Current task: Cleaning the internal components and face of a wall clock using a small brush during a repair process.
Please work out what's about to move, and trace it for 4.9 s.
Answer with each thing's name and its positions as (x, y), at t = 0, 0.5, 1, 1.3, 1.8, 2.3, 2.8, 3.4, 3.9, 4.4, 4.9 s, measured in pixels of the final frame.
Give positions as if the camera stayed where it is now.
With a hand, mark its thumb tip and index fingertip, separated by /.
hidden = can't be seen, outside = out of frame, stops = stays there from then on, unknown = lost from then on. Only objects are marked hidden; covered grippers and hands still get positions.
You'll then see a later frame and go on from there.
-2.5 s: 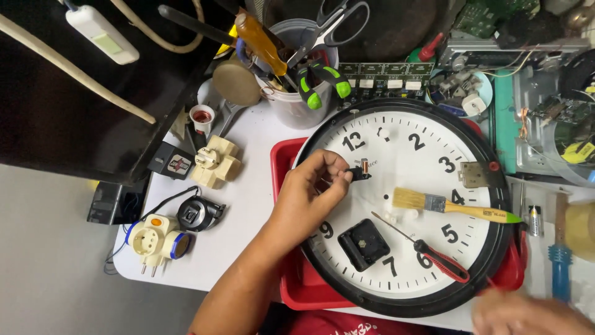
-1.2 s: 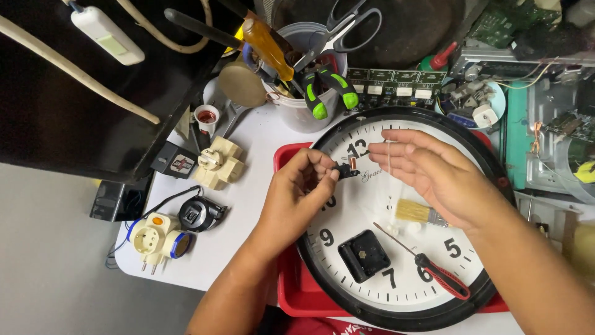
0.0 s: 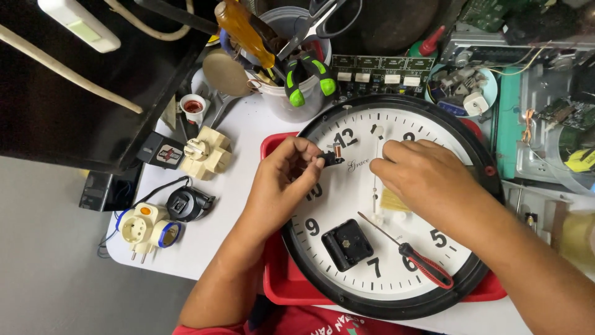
small circuit board with copper coil: (333, 156) (332, 155) (333, 155) (337, 153) (349, 144) (350, 146) (349, 152) (350, 152) (353, 153) (361, 150) (341, 145)
thin red clock second hand: (376, 172) hidden hidden hidden hidden (394, 163) (396, 164) (395, 173) (394, 173) (386, 167) (404, 151)
left hand: (321, 162)/(319, 160) (320, 163)/(321, 158) (322, 159)/(322, 155) (325, 158)/(325, 155) (335, 148)/(333, 147) (337, 152)/(339, 149) (337, 157)/(337, 153) (338, 158)/(339, 153) (340, 159)/(340, 155) (348, 155)/(347, 151) (327, 150)/(329, 146)
right hand: (384, 175)/(389, 178) (384, 171)/(383, 171) (386, 168)/(384, 175) (395, 169)/(392, 176) (407, 173)/(392, 165) (410, 168)/(417, 173) (415, 171)/(419, 175) (410, 173)/(412, 171) (413, 175)/(414, 174) (394, 178)/(396, 170) (404, 153)/(400, 152)

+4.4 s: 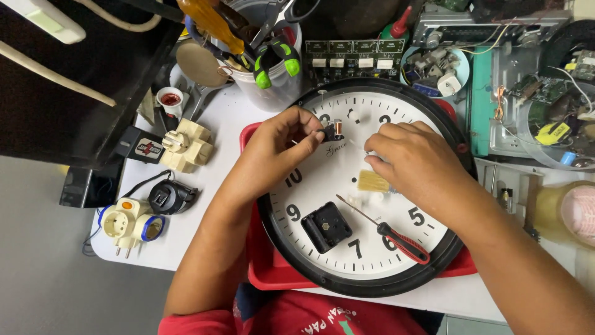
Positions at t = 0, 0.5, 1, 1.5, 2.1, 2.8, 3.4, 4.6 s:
small circuit board with copper coil: (333, 132) (313, 128) (315, 128) (320, 129) (321, 129) (323, 132) stops
thin red clock second hand: (363, 150) (377, 132) (375, 129) (403, 99) (376, 117) (368, 121) (366, 119) (363, 137)
left hand: (320, 137)/(320, 134) (300, 134)/(302, 130) (302, 134)/(302, 131) (307, 135)/(307, 132) (309, 138)/(308, 134) (310, 140)/(309, 136) stops
right hand: (371, 160)/(372, 152) (377, 134)/(373, 133) (383, 139)/(368, 123) (410, 109)/(395, 89) (386, 125)/(376, 117) (379, 130)/(367, 120) (373, 121)/(371, 106) (369, 136)/(374, 145)

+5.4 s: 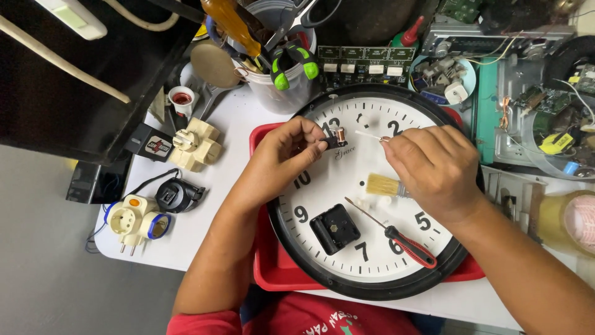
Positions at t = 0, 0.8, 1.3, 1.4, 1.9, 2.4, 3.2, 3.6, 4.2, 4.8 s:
small circuit board with copper coil: (336, 139) (335, 139) (336, 138) (335, 136) (335, 137) (334, 138) (334, 142) (335, 142) (320, 134) (303, 131)
thin red clock second hand: (381, 138) (382, 137) (389, 123) (392, 124) (384, 131) (372, 143) (382, 151) stops
left hand: (325, 147)/(324, 141) (326, 146)/(324, 141) (325, 146)/(324, 139) (323, 144)/(324, 139) (323, 146)/(323, 139) (323, 146)/(323, 140) (321, 149)/(322, 144) (322, 150)/(322, 145) (308, 141)/(305, 139) (292, 141)/(291, 136)
right hand: (387, 137)/(391, 144) (386, 137)/(391, 141) (397, 128)/(403, 130) (398, 123)/(405, 128) (391, 134)/(391, 133) (381, 145)/(381, 143) (394, 141)/(386, 137) (386, 195)/(383, 186) (344, 250)/(348, 237) (371, 207)/(372, 198)

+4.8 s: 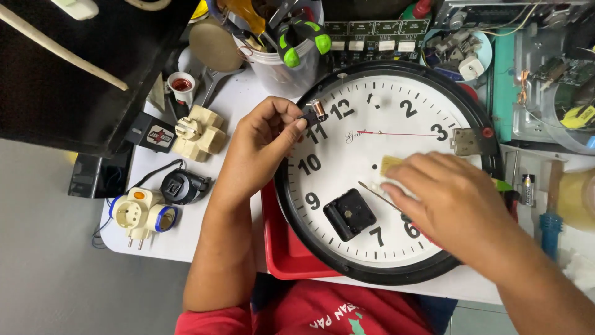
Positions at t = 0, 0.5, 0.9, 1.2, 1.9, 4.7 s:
small circuit board with copper coil: (314, 114) (319, 128) (323, 130) (323, 131) (324, 129) (329, 110)
tiny clear gear with shaft: (342, 76) (342, 76) (336, 68) (335, 68) (382, 102) hidden
left hand: (303, 124)/(301, 120) (306, 134)/(305, 133) (309, 138)/(307, 137) (310, 138)/(309, 135) (311, 137)/(310, 134) (317, 121)/(314, 116)
right hand: (386, 191)/(388, 182) (361, 82)/(358, 71) (344, 72)/(347, 67) (346, 73)/(349, 72) (391, 98)/(389, 102) unknown

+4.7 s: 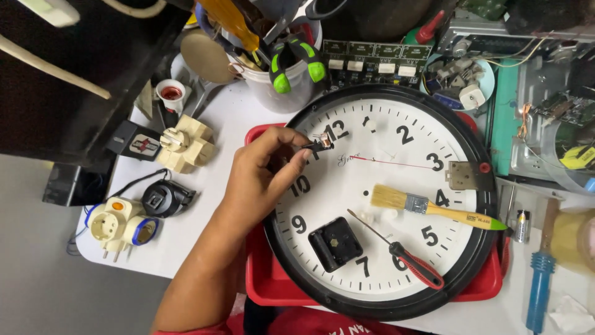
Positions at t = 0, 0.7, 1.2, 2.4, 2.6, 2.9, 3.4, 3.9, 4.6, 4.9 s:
small circuit board with copper coil: (320, 143) (326, 152) (327, 162) (352, 188) (366, 182) (376, 173) (361, 175) (364, 179) (367, 182) (368, 184)
left hand: (307, 154)/(304, 148) (316, 155)/(314, 159) (317, 169)/(310, 167) (337, 191)/(330, 192) (351, 193)/(344, 191) (363, 185)/(364, 169) (350, 182)/(362, 161) (352, 186)/(362, 166) (354, 193)/(360, 178) (356, 197)/(358, 184)

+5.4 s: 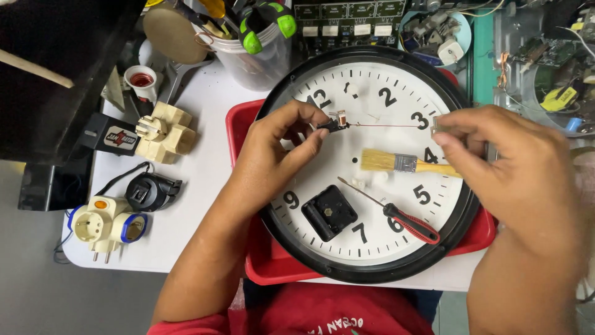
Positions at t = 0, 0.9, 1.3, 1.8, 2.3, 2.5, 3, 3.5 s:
wooden brush with green tip: (423, 166) (537, 76) (462, 58) (476, 105) (459, 115) (455, 118) (447, 121) (447, 121)
right hand: (442, 141)/(441, 125) (529, 110)/(549, 65) (461, 105)/(448, 97) (515, 94)/(478, 100) (479, 114)/(452, 110) (473, 116)/(452, 112) (464, 120)/(445, 112) (466, 121)/(445, 115)

